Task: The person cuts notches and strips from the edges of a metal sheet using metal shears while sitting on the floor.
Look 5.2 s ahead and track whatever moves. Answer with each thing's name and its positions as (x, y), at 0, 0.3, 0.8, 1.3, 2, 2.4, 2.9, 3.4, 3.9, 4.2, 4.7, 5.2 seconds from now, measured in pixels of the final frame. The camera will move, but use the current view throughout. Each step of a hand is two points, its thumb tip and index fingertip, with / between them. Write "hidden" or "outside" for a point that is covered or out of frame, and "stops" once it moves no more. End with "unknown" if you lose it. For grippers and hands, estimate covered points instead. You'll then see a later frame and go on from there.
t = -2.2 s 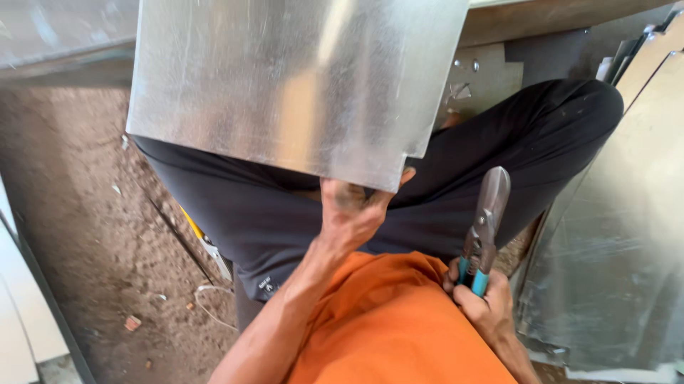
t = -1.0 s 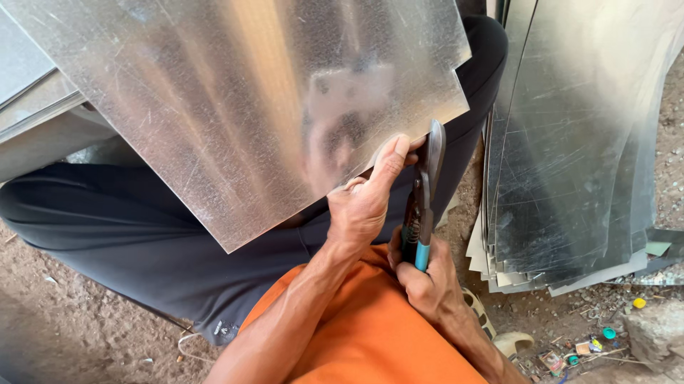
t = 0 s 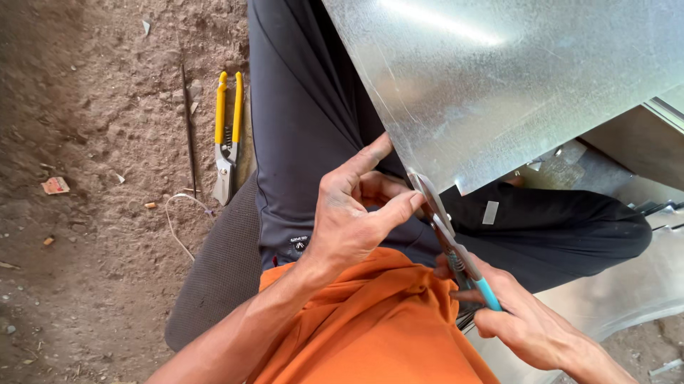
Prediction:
teal-handled metal shears: (453, 245) (464, 250) (460, 287) (470, 289) (447, 255) (424, 283) (452, 233) (523, 261) (634, 315) (473, 251) (486, 204) (482, 197)
galvanized metal sheet: (492, 69) (494, 73) (501, 89) (591, 119) (615, 148) outside outside outside outside outside (650, 27) (630, 42)
left hand: (415, 197)/(396, 131) (426, 205)/(413, 145) (507, 224)/(496, 212) (419, 131)/(423, 122) (443, 197)/(404, 176) (541, 178)/(552, 118) outside (508, 67)/outside (423, 92)/(421, 84) (454, 112)/(454, 103) (436, 116)/(416, 106) (435, 117)/(388, 109)
right hand: (484, 320)/(446, 245) (489, 316)/(473, 293) (442, 336)/(447, 327) (462, 334)/(454, 305) (454, 315)/(449, 304) (439, 315)/(436, 299) (433, 289)/(429, 277) (491, 307)/(484, 286) (569, 355)/(574, 331) (484, 308)/(475, 289) (520, 271)/(486, 230) (519, 250)/(498, 230)

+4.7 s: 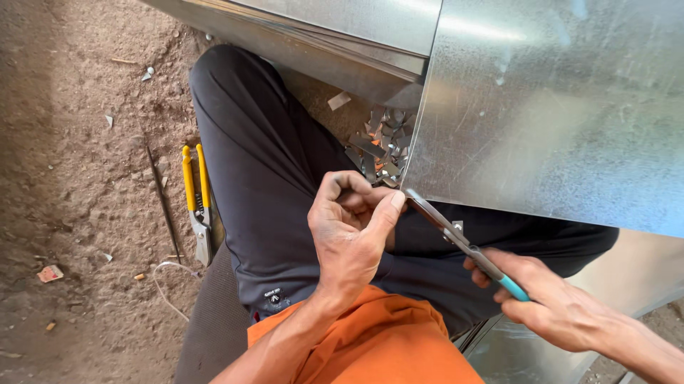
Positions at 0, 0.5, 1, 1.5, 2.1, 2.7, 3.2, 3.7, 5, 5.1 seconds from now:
teal-handled metal shears: (465, 243) (460, 238) (463, 278) (473, 311) (464, 270) (467, 267) (514, 323) (528, 278) (443, 281) (443, 280)
galvanized metal sheet: (556, 112) (546, 117) (581, 115) (568, 149) (586, 161) (591, 172) (489, 118) (490, 126) (466, 132) (464, 133)
left hand: (398, 197)/(379, 191) (398, 196)/(355, 194) (452, 65)/(418, 117) (559, 227)/(557, 236) (469, 208)/(473, 204) (487, 135)/(471, 154) (531, 216)/(521, 224) (555, 226)/(552, 218) (408, 229)/(405, 227) (408, 230)/(404, 229)
right hand: (508, 306)/(471, 267) (502, 287)/(481, 268) (486, 327)/(485, 319) (474, 345)/(470, 343) (447, 328)/(436, 302) (451, 323)/(446, 309) (485, 368)/(471, 324) (504, 327)/(493, 314) (464, 350)/(429, 276) (461, 347)/(434, 290)

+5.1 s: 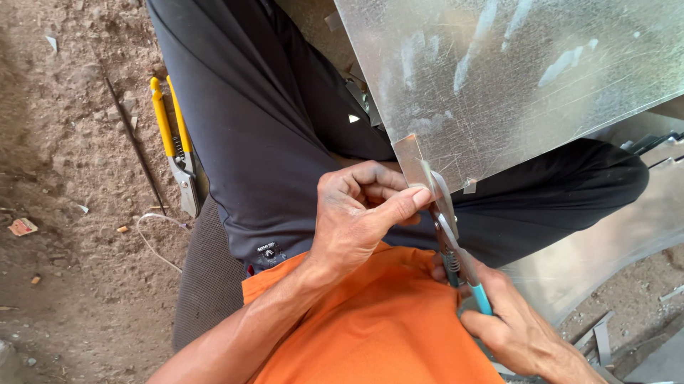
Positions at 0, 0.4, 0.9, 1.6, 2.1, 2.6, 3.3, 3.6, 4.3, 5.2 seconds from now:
teal-handled metal shears: (453, 243) (457, 247) (461, 239) (526, 256) (563, 251) (569, 242) (534, 237) (534, 234) (491, 264) (486, 269)
galvanized metal sheet: (502, 69) (497, 88) (482, 85) (454, 14) (419, 26) (417, 32) (419, 29) (412, 35) (405, 20) (448, 17)
left hand: (420, 192)/(415, 191) (428, 206)/(415, 204) (445, 221)/(434, 220) (532, 161)/(517, 137) (588, 212)/(580, 197) (578, 205)/(571, 194) (607, 194)/(599, 172) (601, 191)/(594, 168) (534, 193)/(522, 167) (587, 155)/(587, 142)
right hand: (468, 314)/(442, 254) (472, 311)/(458, 285) (483, 298)/(477, 286) (490, 302)/(480, 281) (528, 298)/(524, 244) (532, 285)/(521, 273) (512, 298)/(501, 239) (510, 295)/(499, 240) (479, 309)/(465, 297) (471, 308)/(461, 300)

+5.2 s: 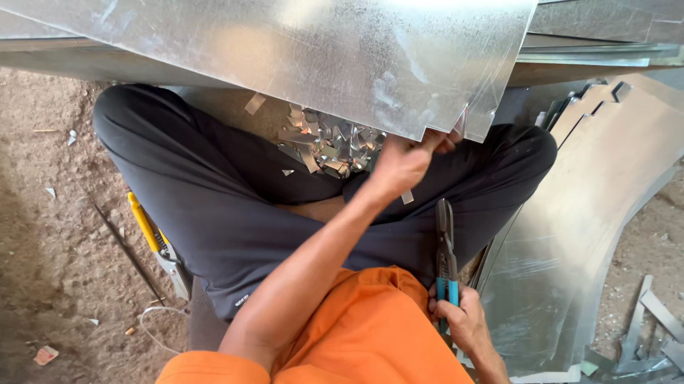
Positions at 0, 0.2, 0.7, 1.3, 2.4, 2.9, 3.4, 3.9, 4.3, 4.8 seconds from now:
teal-handled metal shears: (446, 259) (442, 255) (385, 242) (374, 218) (390, 228) (425, 225) (383, 222) (327, 211) (344, 213) (434, 229)
galvanized metal sheet: (331, 53) (334, 49) (348, 55) (345, 44) (614, 211) (578, 204) stops
galvanized metal sheet: hidden hidden hidden hidden outside outside outside (333, 43) (337, 59) (299, 84)
left hand: (444, 120)/(441, 110) (447, 163)/(432, 114) (296, 194)/(295, 160) (285, 203)/(269, 152) (568, 325)/(532, 316) outside (221, 181)/(182, 137) (238, 171)/(236, 149) (192, 111)/(208, 141) (334, 150)/(351, 155)
right hand: (442, 303)/(433, 298) (439, 303)/(429, 295) (406, 297)/(381, 254) (397, 269)/(402, 271) (421, 312)/(415, 306) (434, 261)/(434, 257) (401, 272)/(386, 255) (338, 274)/(327, 253) (355, 269)/(357, 270) (433, 291)/(426, 282)

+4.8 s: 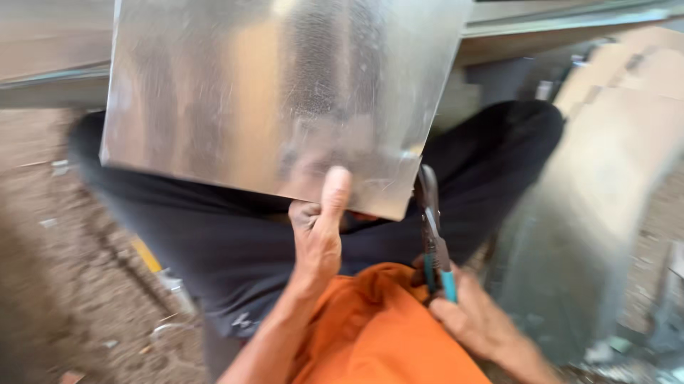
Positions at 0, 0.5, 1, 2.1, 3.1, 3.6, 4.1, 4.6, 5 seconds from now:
teal-handled metal shears: (434, 237) (456, 240) (450, 239) (413, 253) (352, 210) (372, 216) (354, 231) (370, 244) (427, 240)
galvanized metal sheet: (283, 96) (311, 120) (303, 133) (302, 83) (298, 73) (320, 74) (330, 93) (325, 91) (299, 85)
left hand: (325, 172)/(344, 173) (436, 177)/(407, 136) (429, 202)/(427, 188) (320, 210)/(312, 195) (236, 230)/(210, 184) (255, 223)/(240, 177) (288, 210)/(266, 169) (269, 221)/(272, 189) (280, 208)/(240, 177)
right hand: (437, 303)/(429, 291) (447, 294)/(421, 250) (437, 292)/(427, 277) (440, 305)/(434, 293) (400, 262)/(357, 228) (413, 276)/(386, 257) (377, 305)/(348, 253) (391, 302)/(372, 280) (428, 302)/(417, 291)

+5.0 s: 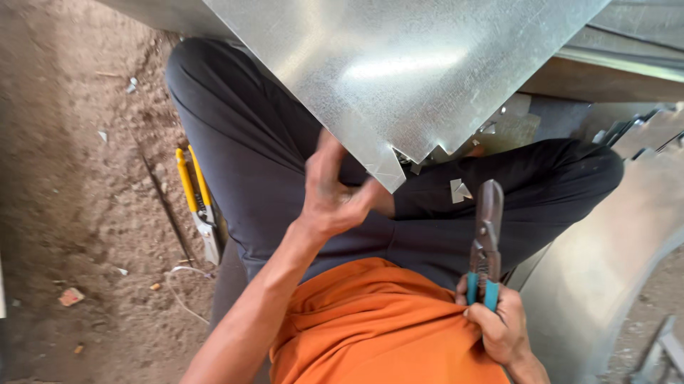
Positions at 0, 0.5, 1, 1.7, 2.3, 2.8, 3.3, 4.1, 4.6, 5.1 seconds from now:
teal-handled metal shears: (485, 247) (527, 258) (504, 257) (497, 255) (440, 270) (432, 249) (456, 274) (480, 224) (433, 216) (383, 170)
galvanized metal sheet: (406, 64) (412, 58) (489, 92) (450, 105) (528, 136) (537, 130) (646, 77) (541, 21) outside (358, 3)
left hand: (373, 172)/(356, 128) (401, 142)/(401, 161) (536, 198)/(547, 201) (513, 200)/(514, 197) (384, 199)/(384, 179) (400, 201)/(364, 189) (521, 195)/(515, 200) (303, 89)/(304, 82) (273, 134)/(268, 118) (274, 138)/(244, 134)
right hand: (473, 308)/(461, 295) (505, 311)/(491, 282) (485, 314)/(473, 281) (482, 305)/(473, 291) (462, 331)/(446, 287) (450, 303)/(447, 298) (461, 308)/(455, 300) (497, 286)/(479, 274) (460, 258)/(455, 252) (426, 208)/(393, 186)

